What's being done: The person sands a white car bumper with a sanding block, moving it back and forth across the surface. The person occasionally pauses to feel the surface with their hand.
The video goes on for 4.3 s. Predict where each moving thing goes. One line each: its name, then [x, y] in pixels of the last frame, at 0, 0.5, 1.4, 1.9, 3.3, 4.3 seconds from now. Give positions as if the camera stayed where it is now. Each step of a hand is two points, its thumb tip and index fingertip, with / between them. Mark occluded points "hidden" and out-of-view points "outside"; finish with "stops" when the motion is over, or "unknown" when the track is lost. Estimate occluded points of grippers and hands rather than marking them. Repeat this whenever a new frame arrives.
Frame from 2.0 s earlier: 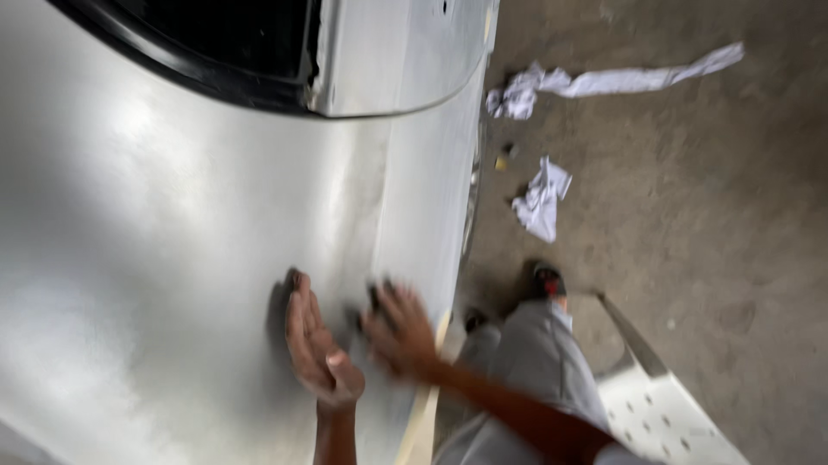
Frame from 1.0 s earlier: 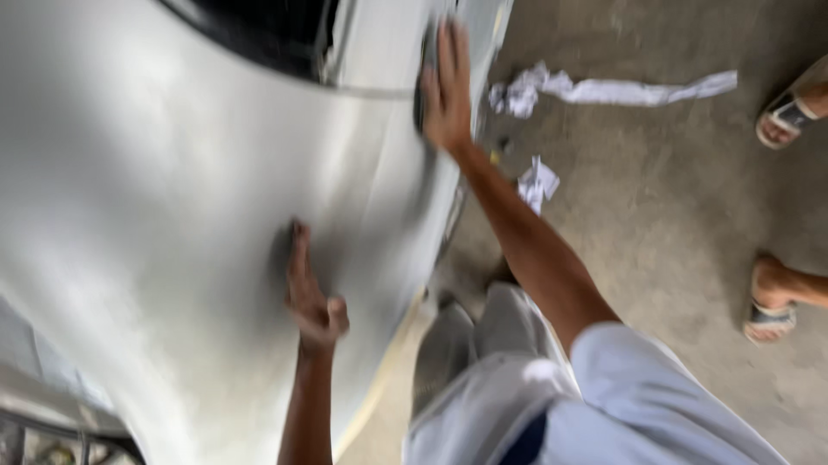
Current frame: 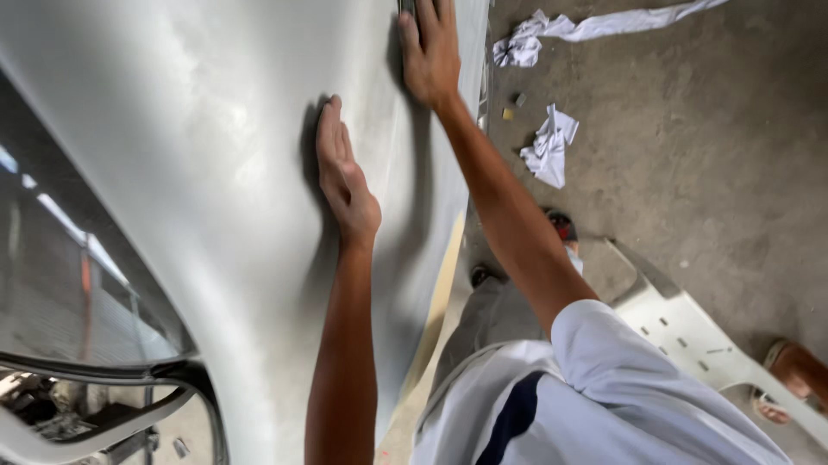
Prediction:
sanding block wrapped in gray sandpaper: [409, 18] [393, 273] [437, 297] [415, 321] [432, 342] [450, 332]
left hand: [346, 170]/[329, 114] [378, 326]/[365, 298] [447, 299]/[400, 284] [398, 326]/[387, 280] [409, 360]/[411, 298] [421, 360]/[408, 334]
right hand: [399, 64]/[405, 22] [407, 283]/[396, 242] [468, 324]/[468, 259] [448, 320]/[451, 283] [427, 329]/[450, 334] [477, 296]/[494, 307]

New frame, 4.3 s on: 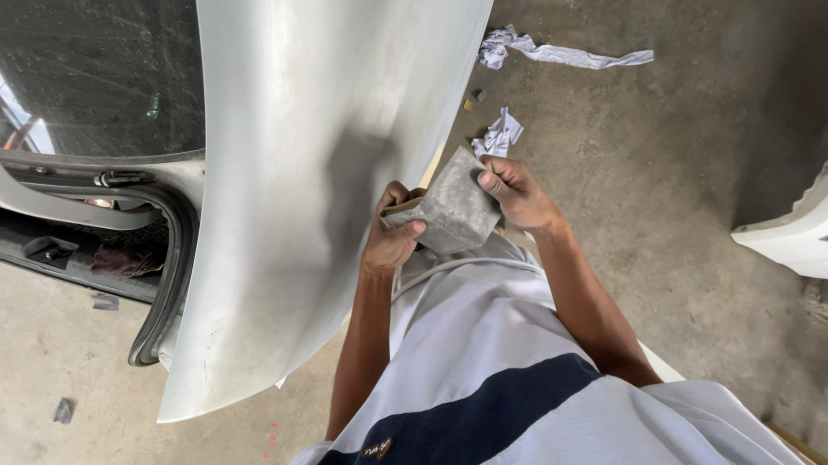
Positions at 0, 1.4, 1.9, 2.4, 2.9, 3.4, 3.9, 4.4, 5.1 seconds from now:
sanding block wrapped in gray sandpaper: [446, 209] [417, 221] [431, 202] [436, 218] [438, 209] [463, 196] [453, 201] [467, 89] [411, 133]
left hand: [420, 225]/[404, 211] [381, 229]/[391, 178] [426, 197]/[406, 163] [430, 204]/[436, 172] [443, 197]/[445, 171] [443, 143]/[435, 166] [447, 150]/[421, 171] [322, 33]/[310, 23] [277, 26]/outside
right hand: [479, 177]/[485, 197] [427, 204]/[429, 214] [450, 183]/[467, 181] [467, 216]/[468, 216] [461, 210]/[458, 201] [485, 183]/[453, 161] [472, 188]/[448, 161] [456, 90]/[474, 67] [418, 109]/[435, 79]

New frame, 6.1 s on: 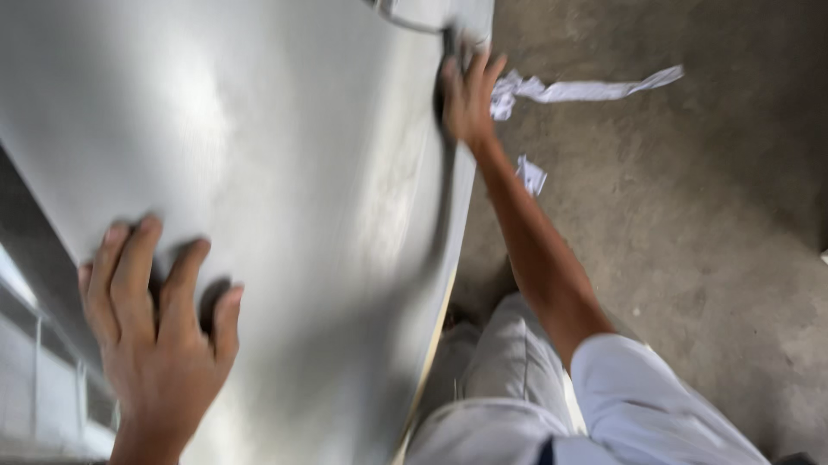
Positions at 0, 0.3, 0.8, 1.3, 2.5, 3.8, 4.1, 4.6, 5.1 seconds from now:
sanding block wrapped in gray sandpaper: [462, 62] [421, 251] [432, 152] [464, 42] [450, 177] [457, 108] [434, 228] [442, 146] [452, 17]
left hand: [241, 288]/[196, 253] [251, 293]/[202, 255] [260, 293]/[209, 252] [264, 288]/[218, 247] [269, 292]/[217, 245] [265, 288]/[221, 238] [262, 292]/[221, 247] [234, 314]/[196, 287] [229, 326]/[188, 296]
right hand: [439, 128]/[459, 99] [415, 211]/[426, 181] [412, 161]/[449, 111] [444, 101]/[469, 66] [438, 174]/[466, 129] [445, 122]/[476, 69] [432, 204]/[456, 157] [432, 144]/[458, 100] [438, 82]/[471, 34]

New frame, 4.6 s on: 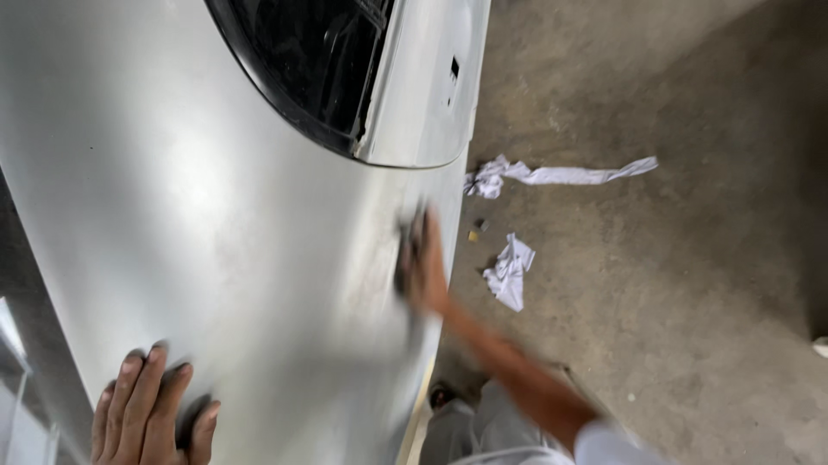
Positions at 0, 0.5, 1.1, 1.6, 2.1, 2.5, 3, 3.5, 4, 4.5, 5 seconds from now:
sanding block wrapped in gray sandpaper: [414, 245] [420, 150] [383, 328] [411, 243] [414, 178] [413, 166] [416, 192] [422, 186] [432, 195] [426, 239] [429, 181]
left hand: [211, 406]/[183, 378] [206, 416]/[175, 387] [205, 419]/[163, 388] [208, 420]/[165, 386] [210, 414]/[164, 384] [210, 410]/[166, 378] [208, 403]/[164, 378] [203, 398]/[164, 379] [200, 396]/[162, 381] [196, 411]/[165, 393] [198, 407]/[159, 384]
right hand: [406, 244]/[429, 208] [408, 199]/[436, 162] [386, 300]/[387, 269] [413, 234]/[397, 234] [417, 221]/[420, 180] [408, 201]/[414, 166] [416, 215]/[416, 171] [420, 213]/[418, 180] [424, 217]/[419, 191] [422, 244]/[411, 228] [420, 211]/[418, 183]

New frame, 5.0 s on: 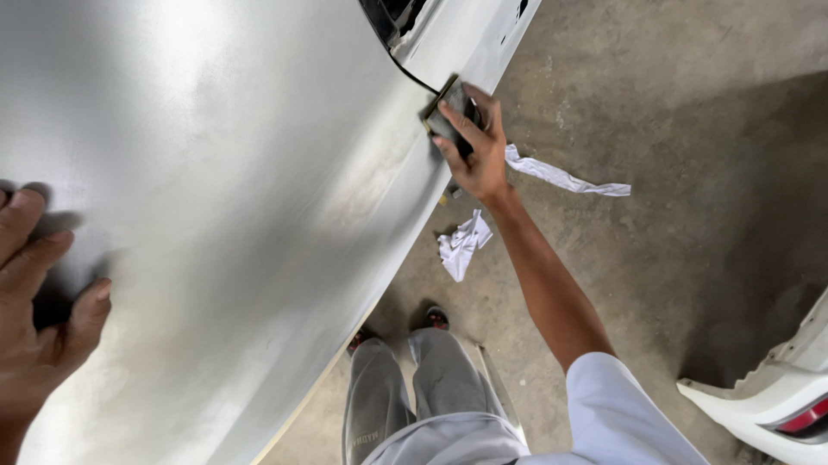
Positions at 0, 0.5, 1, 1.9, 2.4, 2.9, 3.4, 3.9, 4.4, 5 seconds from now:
sanding block wrapped in gray sandpaper: [453, 115] [428, 162] [435, 156] [458, 103] [413, 189] [410, 201] [440, 106] [407, 164] [383, 212] [456, 102]
left hand: [104, 275]/[55, 233] [93, 292]/[50, 262] [89, 277]/[40, 243] [100, 267]/[45, 228] [100, 260]/[41, 220] [98, 257]/[37, 215] [86, 264]/[24, 222] [75, 261]/[9, 214] [75, 256]/[12, 208] [43, 276]/outside
right hand: [430, 145]/[439, 112] [428, 176]/[421, 161] [427, 173]/[430, 149] [425, 164]/[427, 139] [412, 191]/[412, 161] [407, 206]/[410, 168] [411, 152]/[416, 116] [396, 185]/[398, 147] [383, 211]/[383, 181] [426, 140]/[445, 111]

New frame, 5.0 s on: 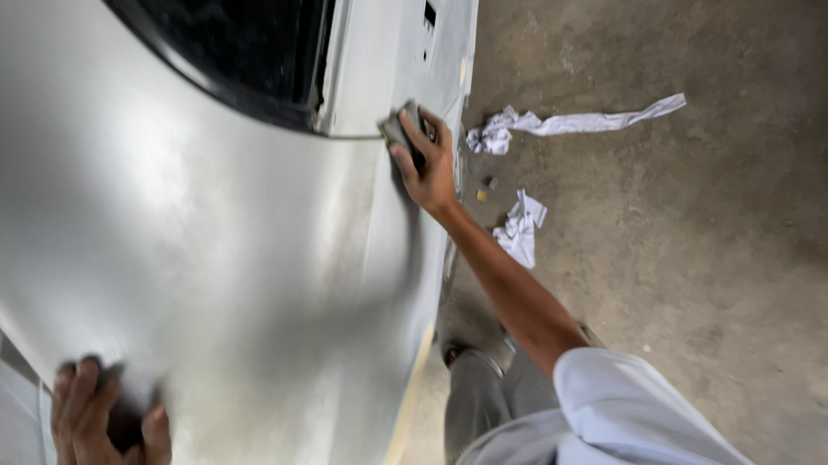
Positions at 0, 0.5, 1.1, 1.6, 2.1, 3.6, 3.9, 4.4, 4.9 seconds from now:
sanding block wrapped in gray sandpaper: [408, 132] [410, 176] [410, 276] [418, 158] [421, 136] [378, 143] [386, 149] [402, 149] [462, 199]
left hand: [151, 409]/[106, 392] [147, 409]/[104, 397] [156, 408]/[115, 395] [164, 384]/[124, 364] [184, 376]/[136, 357] [192, 358]/[135, 338] [191, 362]/[131, 341] [189, 361]/[130, 343] [171, 365]/[121, 347]
right hand: [397, 176]/[402, 143] [395, 191]/[405, 159] [406, 242]/[414, 208] [404, 160]/[423, 133] [404, 142]/[422, 118] [380, 140]/[398, 111] [384, 140]/[402, 108] [391, 130]/[414, 109] [445, 163]/[454, 156]

